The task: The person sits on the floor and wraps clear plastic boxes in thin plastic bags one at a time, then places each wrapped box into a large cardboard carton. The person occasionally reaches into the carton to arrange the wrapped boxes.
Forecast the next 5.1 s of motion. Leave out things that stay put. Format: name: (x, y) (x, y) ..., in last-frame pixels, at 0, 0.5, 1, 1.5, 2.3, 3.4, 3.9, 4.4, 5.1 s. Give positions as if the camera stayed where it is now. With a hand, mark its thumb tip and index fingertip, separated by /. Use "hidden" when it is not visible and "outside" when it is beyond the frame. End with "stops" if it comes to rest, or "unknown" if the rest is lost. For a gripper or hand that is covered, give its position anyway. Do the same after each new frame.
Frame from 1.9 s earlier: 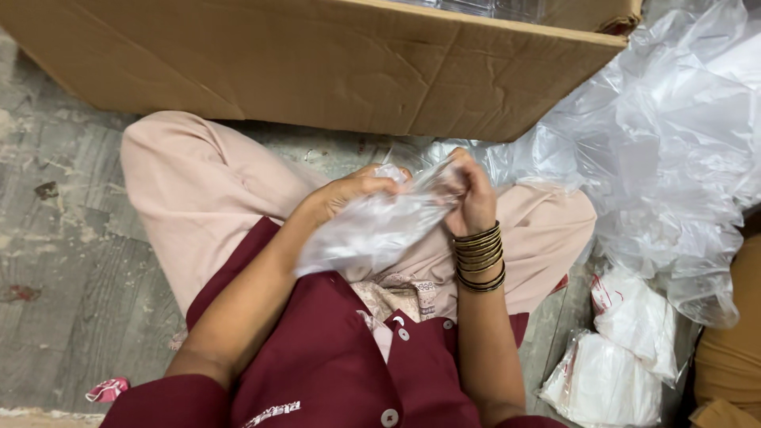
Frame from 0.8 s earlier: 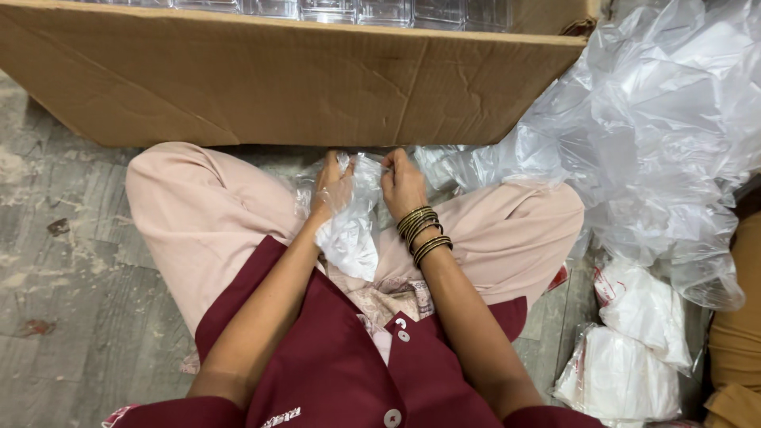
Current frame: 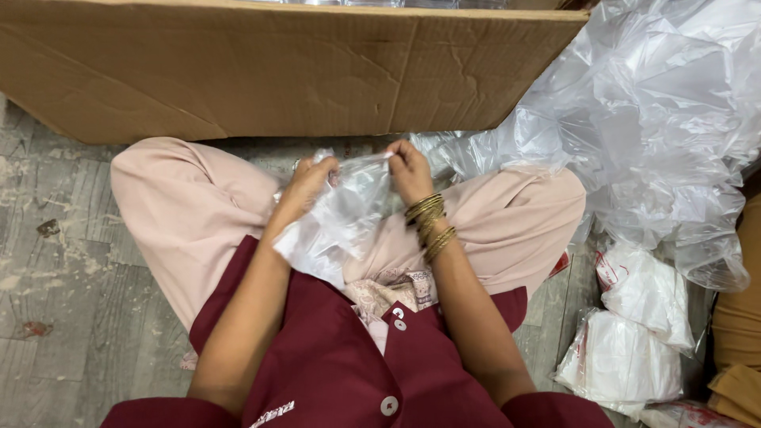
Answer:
bunch of thin plastic bags: (315, 232) (322, 229) (317, 226) (319, 223) (326, 231) (316, 207) (238, 86) (212, 69) (216, 84)
large cardboard carton: (279, 65) (279, 65) (279, 65) (279, 65) (279, 65) (279, 65) outside outside outside
thin plastic bag: (360, 184) (359, 187) (353, 178) (352, 176) (359, 176) (456, 125) hidden hidden hidden
clear plastic box: hidden (362, 178) (356, 178) (353, 172) (360, 172) (460, 132) hidden hidden hidden
pile of bag-wrapped boxes: (648, 125) (648, 125) (648, 125) (648, 125) (648, 125) (648, 125) (648, 125) (663, 130) (643, 127)
left hand: (343, 158)/(347, 167) (343, 171)/(330, 148) (356, 166)/(360, 157) (342, 163)/(357, 162) (354, 138)/(354, 160) (340, 135)/(342, 131) (312, 29)/outside (297, 14)/outside (291, 33)/outside
right hand: (385, 153)/(382, 150) (387, 165)/(382, 145) (378, 167)/(365, 150) (374, 170)/(366, 144) (378, 160)/(371, 141) (505, 159)/(505, 160) (687, 104)/outside (591, 55)/outside (408, 187)/(402, 167)

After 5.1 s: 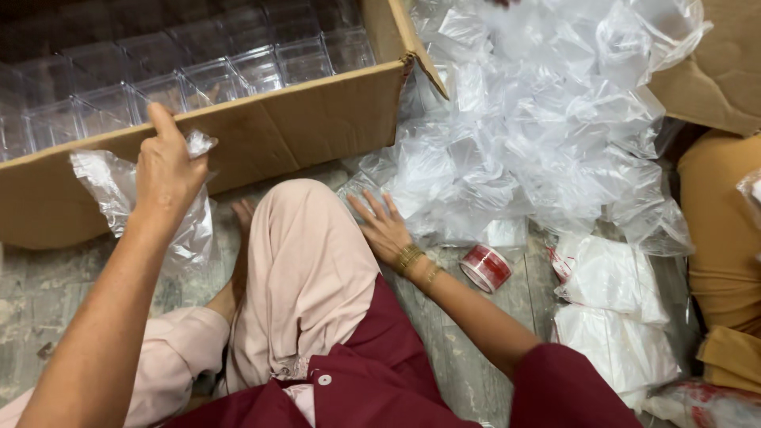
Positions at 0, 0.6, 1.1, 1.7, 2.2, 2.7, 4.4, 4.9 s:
bunch of thin plastic bags: (145, 202) (136, 207) (132, 226) outside hidden hidden (110, 258) (93, 253)
large cardboard carton: (196, 113) (208, 111) (243, 124) (239, 165) (221, 190) (217, 170) (269, 116) (253, 176)
pile of bag-wrapped boxes: (535, 131) (552, 134) (487, 176) stops
left hand: (202, 144)/(166, 120) (196, 150)/(158, 121) (189, 157)/(167, 116) (209, 234)/(212, 190) (224, 279)/(241, 238) (196, 315)/(222, 269) (111, 224)/(104, 205) (93, 216)/(103, 211)
right hand: (355, 235)/(345, 219) (398, 157)/(381, 152) (411, 264)/(418, 226) (429, 268)/(438, 241) (430, 263)/(437, 238) (429, 246)/(433, 222) (76, 145)/(74, 82) unknown

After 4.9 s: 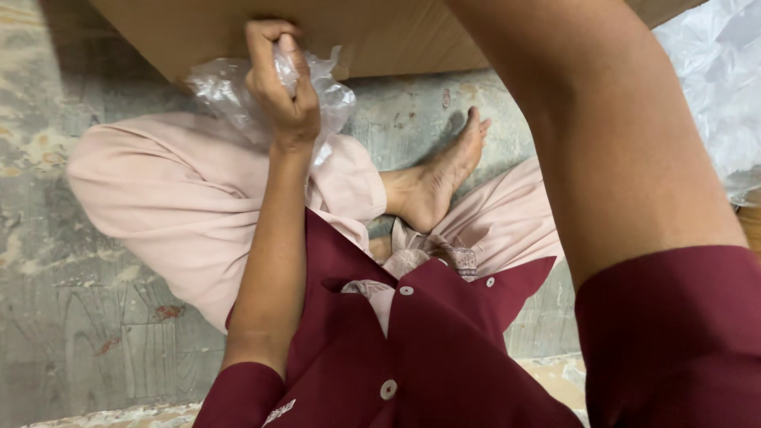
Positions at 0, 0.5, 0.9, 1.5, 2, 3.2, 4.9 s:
bunch of thin plastic bags: (274, 95) (324, 162) (369, 193) (362, 190) (30, 185) (326, 184) (282, 121)
large cardboard carton: (369, 24) (313, 32) (313, 32) (313, 32) (313, 32) (313, 32) (354, 3)
clear plastic box: hidden hidden (491, 132) (556, 135) hidden (510, 116) (450, 108)
left hand: (285, 37)/(290, 33) (397, 189)/(404, 170) (411, 222)/(429, 216) (424, 191)/(416, 174) (224, 135)/(178, 84) (363, 171)/(362, 163) (317, 48)/(319, 67)

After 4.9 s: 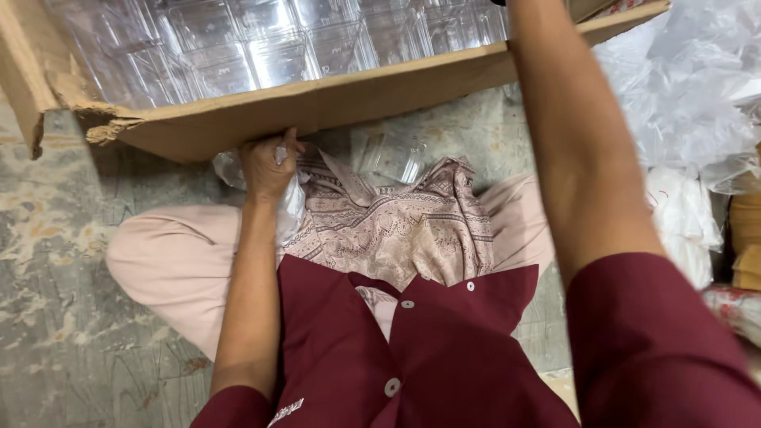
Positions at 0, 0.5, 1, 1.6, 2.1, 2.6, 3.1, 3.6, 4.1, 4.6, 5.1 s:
bunch of thin plastic bags: (274, 190) (273, 187) (273, 184) (272, 187) (271, 187) (272, 187) (273, 185) (263, 189) (263, 190) (266, 205) (336, 238)
large cardboard carton: (327, 77) (337, 56) (325, 43) (341, 53) (344, 45) (340, 55) (331, 57) (356, 51) (354, 50) (321, 57) (332, 72)
clear plastic box: hidden hidden hidden (400, 101) hidden hidden hidden hidden hidden hidden (407, 255)
clear plastic box: hidden hidden hidden hidden hidden outside (410, 151) hidden hidden hidden (412, 225)
clear plastic box: hidden hidden hidden hidden hidden hidden hidden hidden hidden outside (477, 182)
left hand: (294, 129)/(298, 142) (294, 129)/(296, 144) (295, 127)/(298, 142) (297, 127)/(296, 138) (297, 128)/(295, 132) (301, 126)/(299, 130) (298, 126)/(294, 135) (277, 130)/(287, 143) (281, 127)/(292, 143) (301, 159)/(298, 155) (347, 192)/(360, 188)
right hand: (404, 32)/outside (400, 153)/(404, 125) outside (453, 99)/(435, 66) (376, 55)/(383, 60) outside (434, 147)/(434, 124) (366, 13)/outside (389, 60)/(391, 15) (394, 5)/outside (469, 198)/(509, 171)

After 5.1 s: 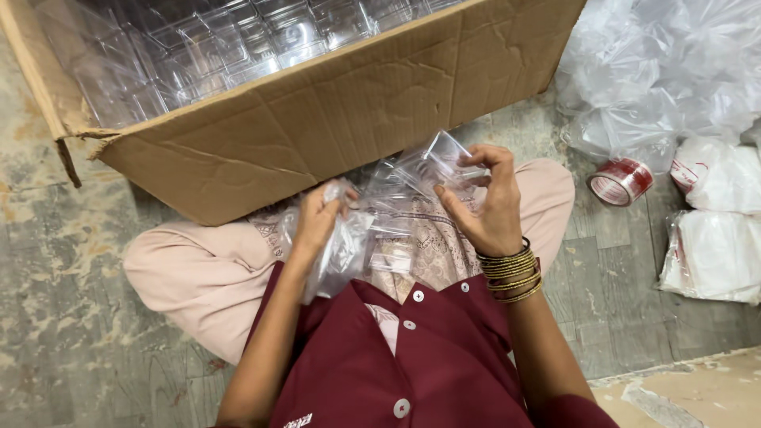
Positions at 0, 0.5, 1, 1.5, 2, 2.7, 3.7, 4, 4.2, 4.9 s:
bunch of thin plastic bags: (331, 244) (309, 195) (324, 190) (324, 218) (327, 226) (336, 226) (334, 213) (324, 222) (326, 220) (328, 232)
large cardboard carton: (309, 89) (283, 79) (434, 58) (534, 108) stops
clear plastic box: (390, 247) (390, 247) (390, 247) (390, 247) (390, 247) (390, 247) (390, 247) (366, 240) (362, 230) (361, 202)
clear plastic box: (390, 220) (390, 220) (390, 220) (390, 220) (381, 228) (374, 231) (402, 157) (409, 166) stops
clear plastic box: (438, 166) (464, 173) (397, 182) stops
left hand: (338, 198)/(351, 194) (334, 138)/(338, 124) (381, 148)/(382, 128) (368, 161)/(368, 174) (370, 170)/(374, 179) (380, 164)/(376, 173) (368, 172)/(371, 185) (366, 170)/(361, 188) (368, 169)/(365, 185) (373, 181)/(375, 180)
right hand: (439, 186)/(473, 153) (484, 162)/(489, 157) (410, 165)/(408, 159) (402, 166)/(411, 152) (357, 246)/(365, 195) (372, 279)/(368, 250) (409, 158)/(428, 133) (347, 252)/(348, 220) (350, 241)/(347, 228) (365, 225)/(371, 201)

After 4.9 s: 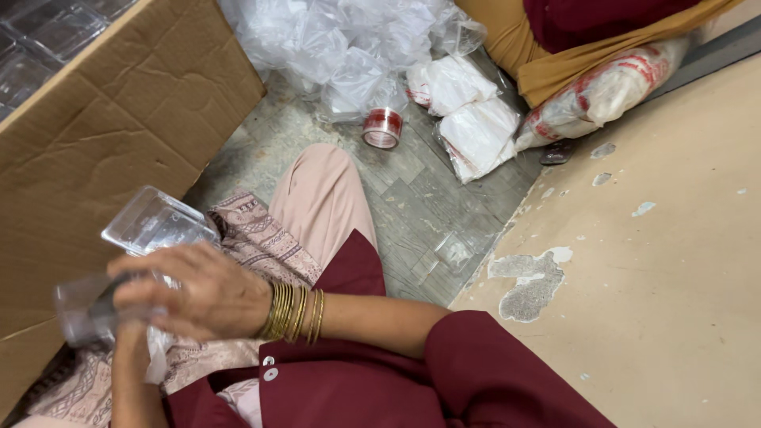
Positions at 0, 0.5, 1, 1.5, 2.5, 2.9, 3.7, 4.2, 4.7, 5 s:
bunch of thin plastic bags: (152, 345) (138, 331) (161, 382) (198, 340) (197, 345) (196, 349) (166, 362) (192, 345) (209, 342) (209, 344)
clear plastic box: (101, 309) (131, 222) (139, 218) stops
left hand: (166, 262)/(173, 259) (144, 274)/(156, 279) (114, 346)/(159, 308) (181, 282)/(188, 268) (180, 283)/(181, 279) (182, 283)/(192, 284) (198, 278)/(205, 275) (180, 283)/(187, 268) (192, 280)/(201, 283) (191, 279)/(205, 286)
right hand: (153, 320)/(130, 296) (154, 254)/(136, 202) (180, 340)/(164, 291) (201, 279)/(206, 275) (205, 275)/(210, 268) (205, 280)/(213, 278) (204, 308)/(185, 291) (210, 272)/(212, 269) (215, 275)/(226, 279) (210, 271)/(227, 282)

